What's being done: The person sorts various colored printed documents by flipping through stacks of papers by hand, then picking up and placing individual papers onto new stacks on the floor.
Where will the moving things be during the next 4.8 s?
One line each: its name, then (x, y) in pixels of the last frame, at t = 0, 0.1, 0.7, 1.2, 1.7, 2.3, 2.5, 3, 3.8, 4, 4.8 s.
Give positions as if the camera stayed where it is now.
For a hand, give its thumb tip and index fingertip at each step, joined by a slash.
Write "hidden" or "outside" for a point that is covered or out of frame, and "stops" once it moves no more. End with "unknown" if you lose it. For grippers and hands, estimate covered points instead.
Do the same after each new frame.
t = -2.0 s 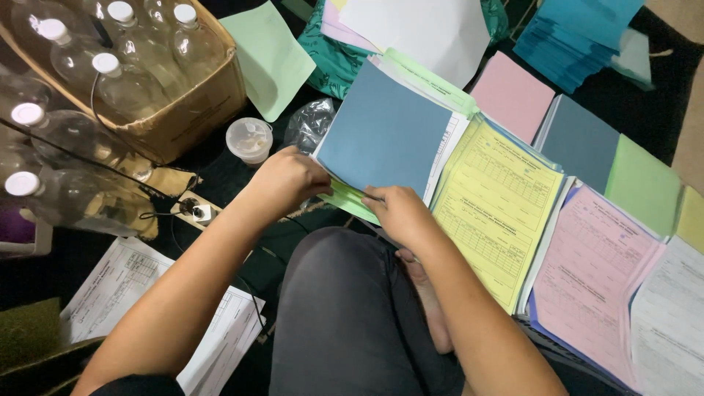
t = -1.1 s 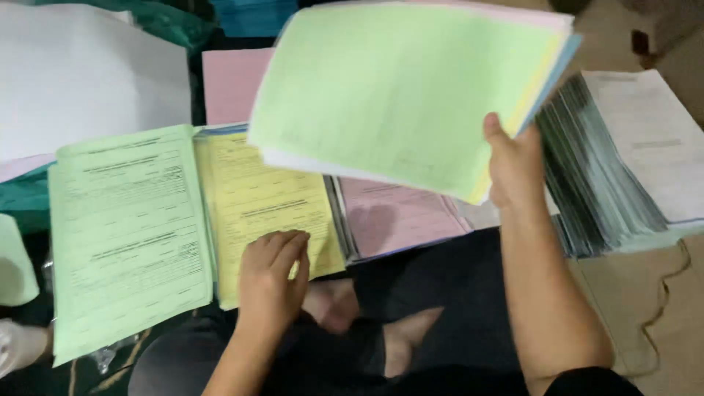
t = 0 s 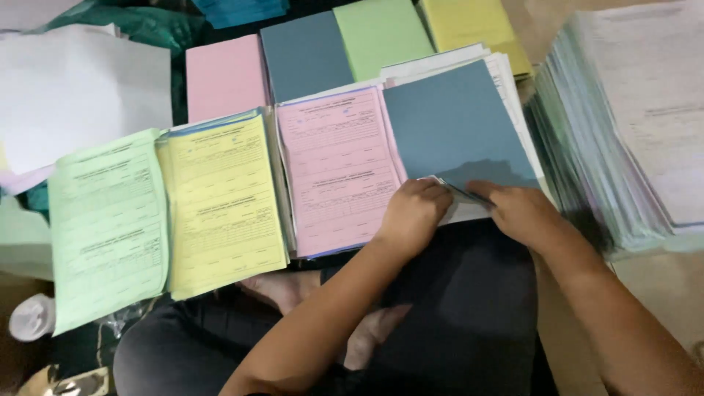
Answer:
bundle of colored forms with a blue cover sheet: (462, 126) (452, 129) (323, 138) (309, 162) (329, 150) (208, 189) (186, 196) (179, 203) (83, 232) (75, 239) (85, 230)
left hand: (448, 197)/(449, 203) (415, 208)/(415, 197) (319, 255)/(312, 241) (305, 224)/(310, 225) (212, 285)/(197, 259) (198, 277)/(205, 273) (183, 271)/(186, 267) (161, 277)/(166, 269) (95, 317)/(100, 315) (68, 314)/(70, 317) (85, 316)/(66, 309)
right hand: (485, 204)/(492, 207) (480, 194)/(475, 189) (379, 194)/(344, 180) (358, 223)/(360, 210) (377, 188)/(391, 181) (256, 244)/(238, 232) (247, 247)/(228, 233) (243, 252)/(247, 236) (145, 273)/(134, 266) (148, 280)/(135, 271) (117, 281)/(139, 259)

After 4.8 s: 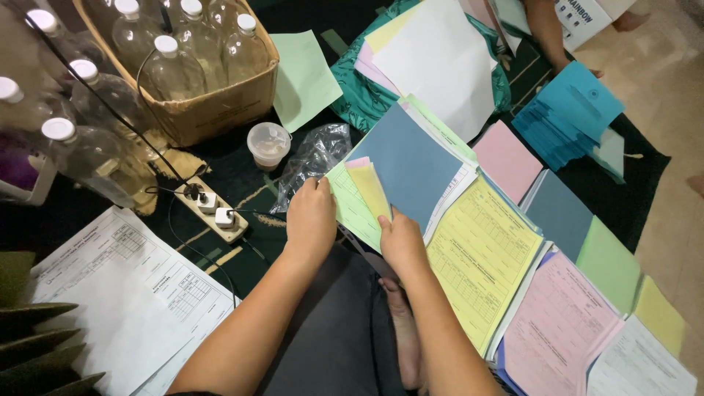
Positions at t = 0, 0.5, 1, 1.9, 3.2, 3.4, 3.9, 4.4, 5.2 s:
bundle of colored forms with a blue cover sheet: (407, 167) (409, 165) (411, 163) (641, 291) outside outside (660, 346) (572, 322) (567, 222)
left hand: (326, 199)/(322, 180) (333, 200)/(329, 179) (335, 185)/(336, 165) (509, 351)/(541, 340) outside (567, 391)/(566, 384) (513, 379)/(503, 365) (540, 358)/(539, 358) (396, 294)/(400, 278)
right hand: (383, 216)/(390, 211) (384, 216)/(389, 207) (383, 216)/(381, 207) outside outside outside outside/(643, 386) (545, 381)/(542, 373) (577, 315)/(580, 288)

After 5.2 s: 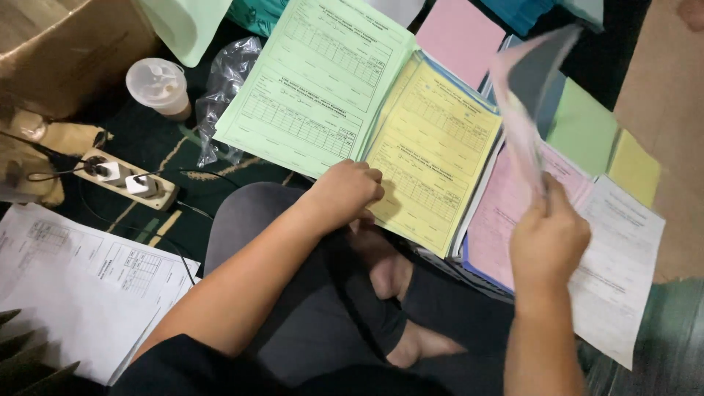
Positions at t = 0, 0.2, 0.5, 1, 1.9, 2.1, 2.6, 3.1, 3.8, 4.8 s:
bundle of colored forms with a blue cover sheet: (530, 105) (447, 138) (437, 139) (444, 134) (355, 76) (367, 70) outside (631, 288) (634, 285) (563, 226)
left hand: (364, 216)/(366, 200) (373, 220)/(371, 205) (373, 201)/(368, 200) (382, 173)/(385, 167) (286, 114)/(280, 126) (313, 95)/(312, 99) (576, 306)/(602, 302) (558, 336)/(554, 319) (550, 290)/(551, 280) (492, 269)/(495, 269)
right hand: (543, 203)/(548, 175) (446, 214)/(438, 187) (431, 218)/(421, 191) (432, 202)/(435, 197) (301, 146)/(325, 135) (321, 146)/(332, 140) outside (616, 353)/(606, 328) (614, 339)/(603, 327) (532, 287)/(527, 273)

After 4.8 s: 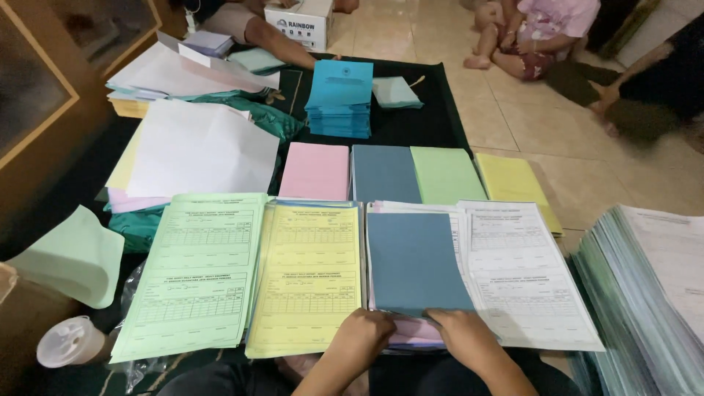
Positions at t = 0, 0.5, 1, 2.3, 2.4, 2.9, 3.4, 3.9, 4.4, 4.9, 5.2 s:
bundle of colored forms with a blue cover sheet: (416, 264) (407, 256) (404, 261) stops
left hand: (385, 336)/(388, 335) (380, 324)/(382, 319) (383, 327)/(381, 320) (377, 327)/(382, 319) (378, 327)/(380, 320) (391, 335)/(386, 321) (386, 345)/(384, 331) (384, 343)/(385, 333) (378, 336)/(380, 335) (382, 328)/(381, 328) (384, 316)/(386, 311)
right hand: (436, 325)/(428, 316) (431, 312)/(433, 318) (416, 319)/(421, 314) (419, 317)/(421, 317) (419, 317)/(422, 316) (423, 320)/(425, 320) (421, 316)/(424, 318) (426, 318)/(427, 321) (424, 323)/(420, 316) (417, 336)/(419, 318) (422, 321)/(418, 314)

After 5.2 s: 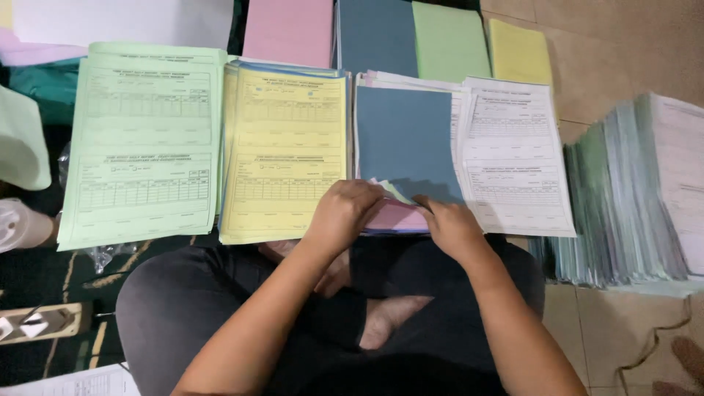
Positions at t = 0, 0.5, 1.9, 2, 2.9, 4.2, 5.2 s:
bundle of colored forms with a blue cover sheet: (408, 144) (377, 80) (304, 135) (307, 139) (154, 73) (159, 140) (526, 162)
left hand: (381, 201)/(385, 196) (254, 248)/(260, 236) (260, 231)/(263, 218) (255, 232)/(261, 218) (145, 249)/(138, 223) (119, 215)/(112, 217) (487, 236)/(485, 244)
right hand: (420, 209)/(415, 201) (414, 169)/(398, 142) (314, 197)/(327, 202) (317, 198)/(328, 205) (203, 157)/(183, 146) (170, 229)/(189, 215) (551, 228)/(532, 214)

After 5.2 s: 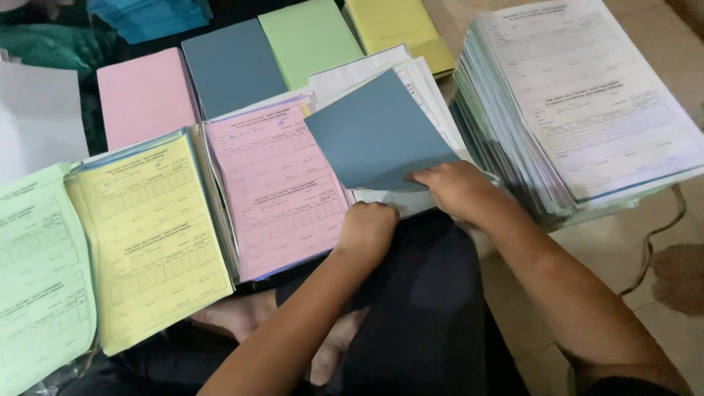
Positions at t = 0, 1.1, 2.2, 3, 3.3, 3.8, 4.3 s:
bundle of colored forms with a blue cover sheet: (381, 134) (263, 119) (261, 180) (288, 172) (122, 172) (137, 220) (124, 231)
left hand: (381, 218)/(384, 227) (279, 274)/(272, 256) (264, 267)/(266, 262) (201, 276)/(193, 263) (174, 321)/(163, 303) (159, 315)/(149, 308) (112, 313)/(119, 317)
right hand: (431, 185)/(412, 179) (336, 168)/(310, 161) (308, 229)/(305, 232) (340, 185)/(349, 170) (200, 221)/(172, 211) (204, 262)/(186, 259) (195, 280)/(182, 265)

